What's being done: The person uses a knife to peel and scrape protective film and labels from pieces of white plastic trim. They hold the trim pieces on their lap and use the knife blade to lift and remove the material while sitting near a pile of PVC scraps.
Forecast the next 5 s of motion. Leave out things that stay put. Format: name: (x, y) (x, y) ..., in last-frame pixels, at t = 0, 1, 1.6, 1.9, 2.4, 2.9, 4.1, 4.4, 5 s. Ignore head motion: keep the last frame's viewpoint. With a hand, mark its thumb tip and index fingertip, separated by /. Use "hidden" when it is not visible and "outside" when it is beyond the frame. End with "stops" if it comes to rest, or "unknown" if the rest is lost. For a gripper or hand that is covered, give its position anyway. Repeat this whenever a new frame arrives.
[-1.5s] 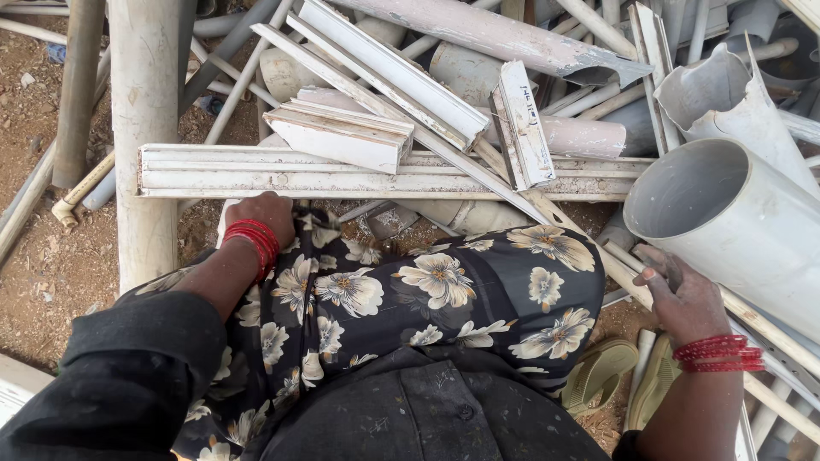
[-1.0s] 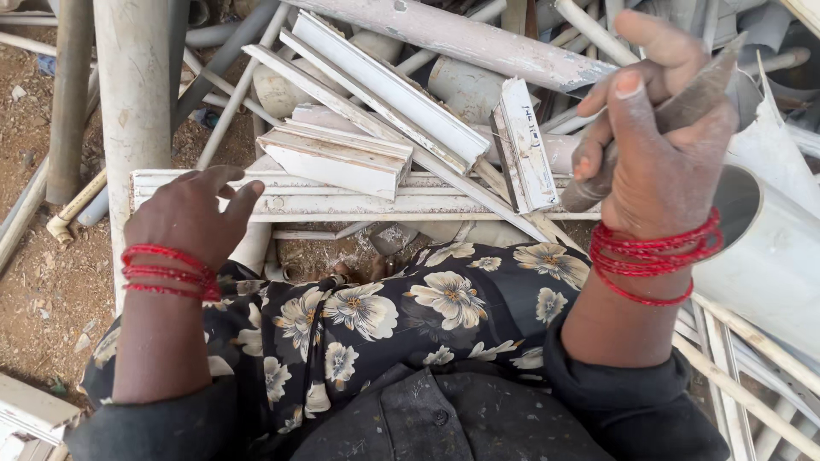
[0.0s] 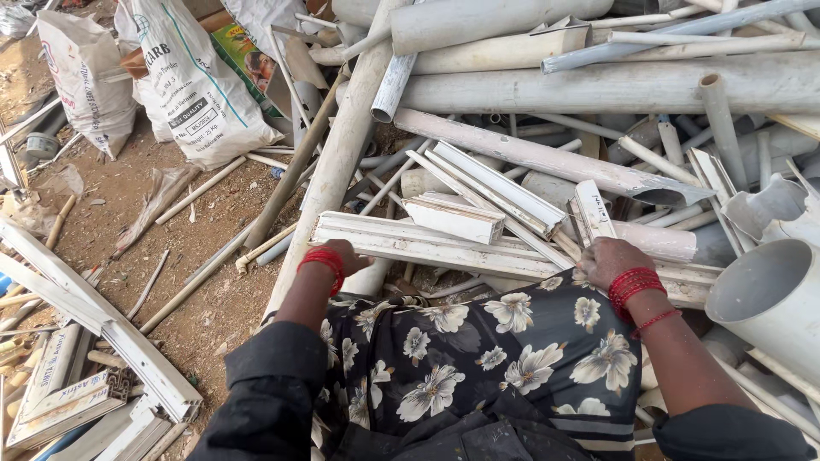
knife with wooden handle: hidden hidden (520, 164) (467, 187) (513, 147) (522, 169) (441, 207) (451, 201) (450, 232)
short white trim piece with HAUSLER label: (454, 219) (454, 219) (454, 219) (454, 219) (425, 198) (422, 179) (409, 204) stops
left hand: (376, 261)/(349, 259) (377, 262)/(369, 265) (419, 217)/(411, 216) (467, 225)/(473, 225) (425, 218)/(445, 190) (415, 178)/(402, 159) (413, 232)/(416, 223) (427, 250)/(427, 244) (420, 247)/(419, 237)
right hand: (581, 265)/(590, 265) (530, 178)/(532, 170) (501, 137)/(506, 134) (457, 169)/(476, 157) (490, 163)/(496, 162) (499, 178)/(496, 175) (428, 229)/(435, 223) (435, 225)/(447, 226) (446, 259)/(460, 246)

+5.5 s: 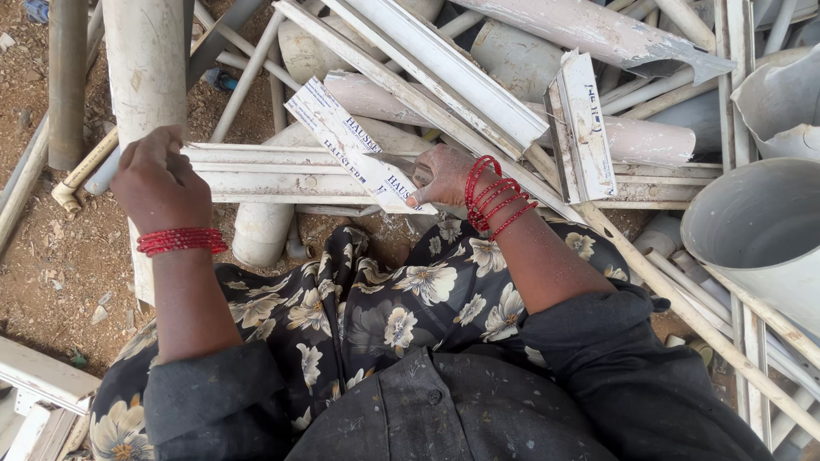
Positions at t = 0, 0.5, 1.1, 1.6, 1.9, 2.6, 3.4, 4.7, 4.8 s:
knife with wooden handle: (404, 165) (404, 160) (407, 161) (438, 133) (444, 128) (460, 107) (445, 105) (410, 134) (409, 133)
short white trim piece with HAUSLER label: (355, 147) (353, 139) (351, 137) (358, 160) (358, 160) (358, 160) (327, 176) (312, 177) (313, 174)
left hand: (177, 140)/(187, 127) (377, 192)/(375, 188) (216, 115)/(216, 124) (233, 157)/(227, 163) (242, 176)/(253, 169) (255, 171)/(249, 160) (323, 195)/(339, 155) (376, 180)/(373, 174) (373, 175)/(370, 167)
right hand: (410, 209)/(427, 180) (407, 201)/(416, 177) (406, 202)/(420, 165) (420, 161)/(443, 138) (422, 152)/(444, 134) (432, 135)/(442, 133) (421, 142)/(418, 129) (399, 179)/(406, 159) (399, 178)/(403, 163)

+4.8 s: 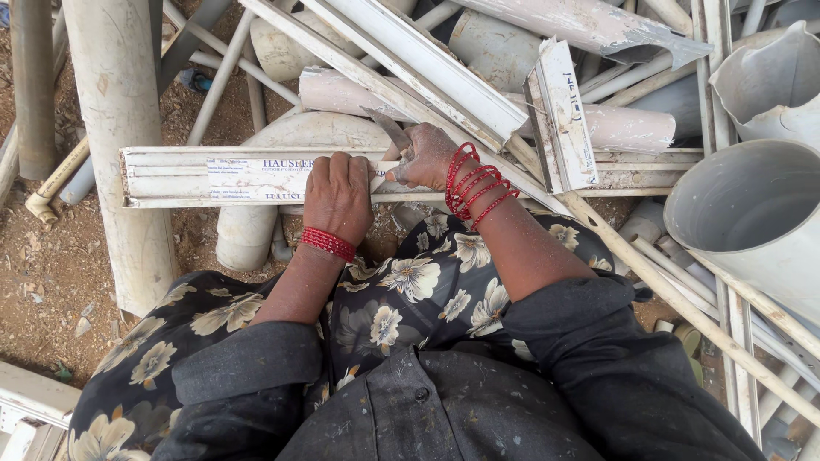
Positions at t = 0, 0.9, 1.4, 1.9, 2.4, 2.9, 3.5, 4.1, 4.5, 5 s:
left hand: (361, 177)/(358, 169) (379, 181)/(375, 171) (355, 165)/(351, 164) (281, 145)/(274, 130) (374, 176)/(373, 171) (352, 168)/(369, 144) (371, 169)/(365, 163) (318, 167)/(310, 149) (365, 183)/(360, 179) (356, 182)/(340, 182)

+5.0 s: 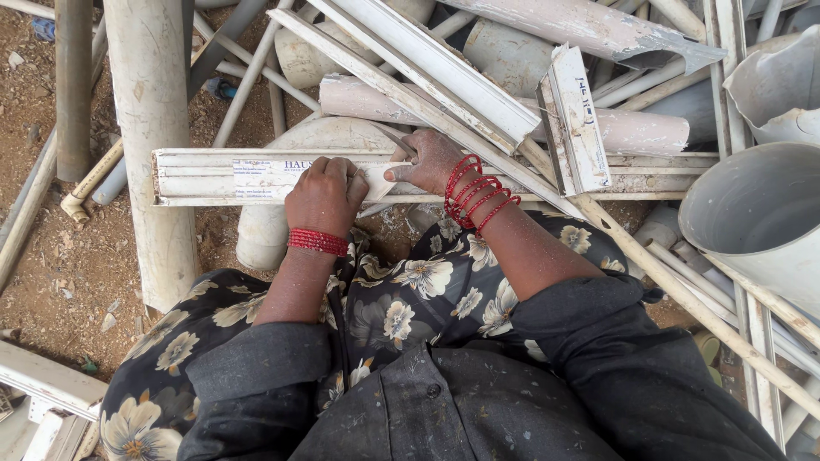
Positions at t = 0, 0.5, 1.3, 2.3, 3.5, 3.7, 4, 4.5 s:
left hand: (363, 178)/(347, 178) (327, 176)/(317, 181) (371, 191)/(338, 163) (357, 180)/(347, 191) (359, 189)/(345, 192) (360, 189)/(337, 190) (351, 188)/(334, 190) (355, 194)/(339, 174)
right hand: (385, 180)/(402, 164) (387, 179)/(400, 166) (392, 177)/(390, 154) (372, 180)/(392, 160) (368, 186)/(391, 155) (370, 184)/(395, 154) stops

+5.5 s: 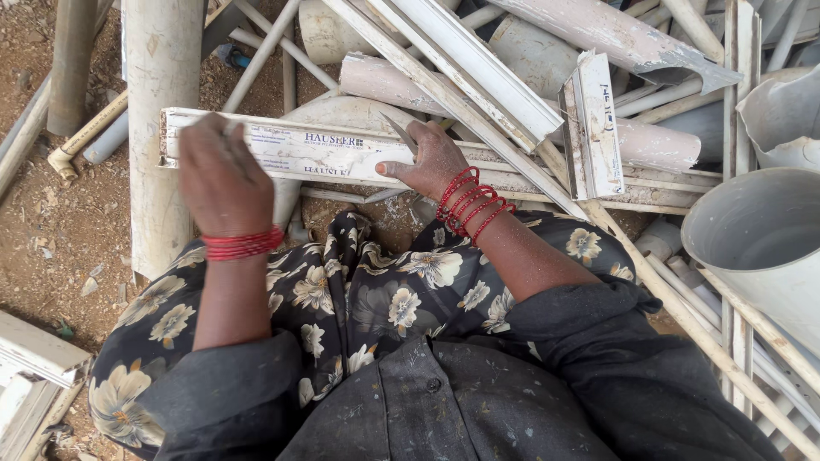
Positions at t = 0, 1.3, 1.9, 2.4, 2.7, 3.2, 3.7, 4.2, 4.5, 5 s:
knife with wooden handle: (404, 136) (388, 169) (448, 106) (441, 122) (389, 163) (304, 127) (327, 118) stops
short white trim piece with HAUSLER label: (328, 154) (314, 164) (317, 160) (351, 168) (351, 168) (334, 171) stops
left hand: (227, 117)/(223, 123) (370, 227)/(320, 134) (296, 196)/(263, 116) (349, 201)/(322, 131) (398, 199)/(371, 138) (320, 135)/(300, 138) (329, 136)/(306, 129) (329, 141)/(306, 135) stops
right hand: (377, 174)/(409, 147) (370, 214)/(370, 212) (419, 142)/(427, 136) (408, 114)/(410, 96) (390, 141)/(385, 92) (390, 199)/(375, 179) (379, 181)/(380, 174) (380, 161)/(371, 154) (379, 176)/(377, 166) (386, 142)/(392, 139)

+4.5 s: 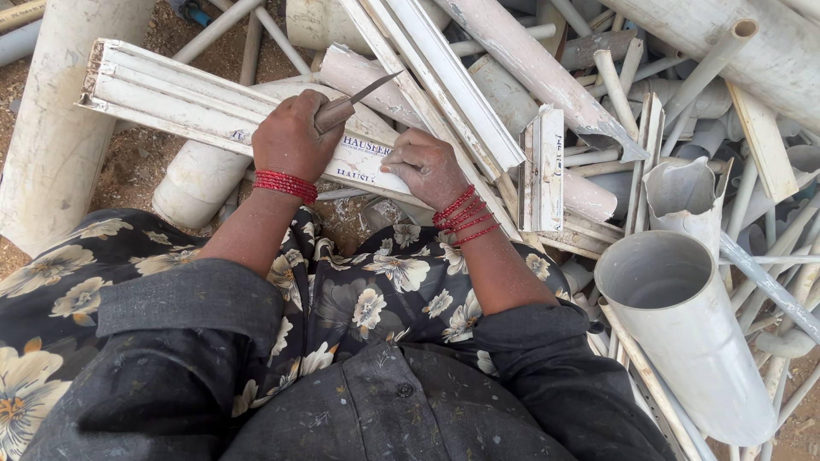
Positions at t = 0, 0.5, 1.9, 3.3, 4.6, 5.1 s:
short white trim piece with HAUSLER label: (341, 154) (342, 156) (350, 155) (361, 155) (370, 161) (364, 168)
right hand: (383, 171)/(384, 162) (396, 143)/(401, 142) (444, 114)/(442, 117) (454, 129)/(464, 123) (431, 167)/(425, 151) (463, 148)/(453, 151)

